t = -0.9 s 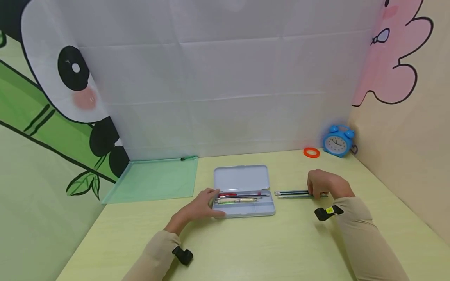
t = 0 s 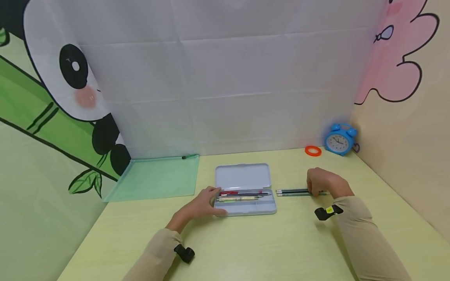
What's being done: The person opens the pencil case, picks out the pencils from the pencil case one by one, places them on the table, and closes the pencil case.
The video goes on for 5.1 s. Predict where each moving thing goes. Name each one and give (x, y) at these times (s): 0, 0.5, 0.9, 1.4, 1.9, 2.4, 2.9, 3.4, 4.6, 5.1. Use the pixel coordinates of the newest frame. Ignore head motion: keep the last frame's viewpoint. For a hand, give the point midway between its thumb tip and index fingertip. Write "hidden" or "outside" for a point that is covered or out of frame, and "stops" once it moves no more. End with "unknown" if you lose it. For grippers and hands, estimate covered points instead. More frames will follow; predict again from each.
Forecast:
dark striped pencil: (245, 194) (245, 194) (245, 194) (245, 194) (245, 194) (245, 194) (245, 194) (244, 194) (249, 188) (254, 183)
right hand: (305, 193) (305, 193) (304, 193) (302, 191) (288, 184) (262, 187) (251, 194) (251, 195) (248, 191) (251, 187)

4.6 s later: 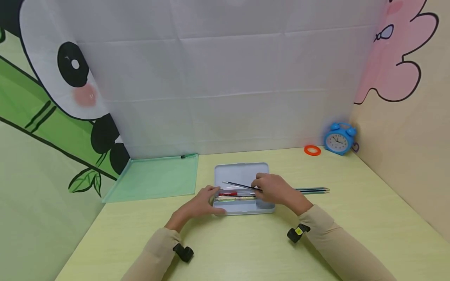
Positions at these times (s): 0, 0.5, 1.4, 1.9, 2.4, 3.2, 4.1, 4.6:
dark striped pencil: (248, 187) (254, 183) (283, 177) (294, 181) (300, 187) (303, 197) stops
right hand: (248, 190) (250, 187) (279, 180) (288, 182) (296, 188) (300, 195) stops

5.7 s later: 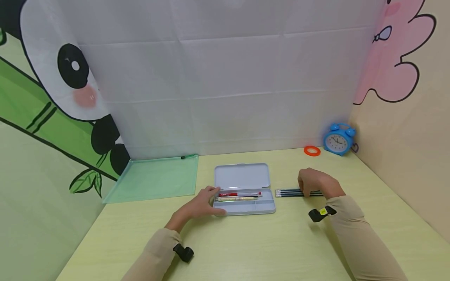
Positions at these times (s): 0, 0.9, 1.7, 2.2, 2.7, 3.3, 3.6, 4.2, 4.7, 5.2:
right hand: (297, 193) (298, 194) (285, 186) (267, 182) (253, 191) (246, 195) (245, 195) (249, 194) stops

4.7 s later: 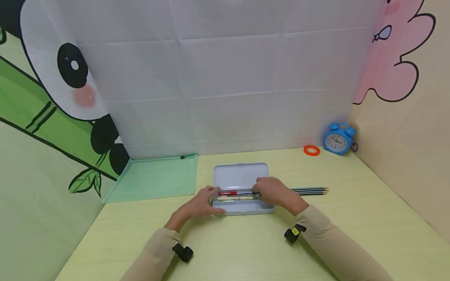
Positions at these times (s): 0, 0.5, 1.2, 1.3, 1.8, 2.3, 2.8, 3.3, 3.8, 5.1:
black pencil: (240, 194) (241, 194) (241, 194) (241, 194) (247, 191) (269, 184) (285, 186) (296, 186) (301, 193) (302, 199)
right hand: (249, 194) (252, 193) (251, 193) (251, 192) (256, 191) (266, 186) (281, 185) (292, 187) (300, 194) (299, 196)

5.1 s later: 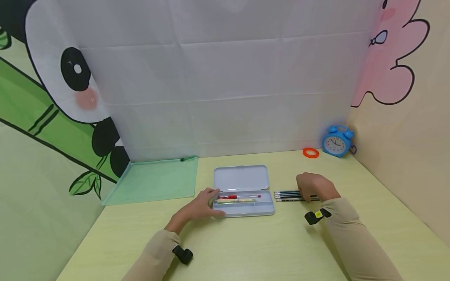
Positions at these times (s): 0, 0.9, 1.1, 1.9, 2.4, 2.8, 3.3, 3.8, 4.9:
right hand: (299, 198) (299, 196) (298, 195) (293, 194) (277, 184) (270, 181) (263, 181) (261, 173) (258, 174)

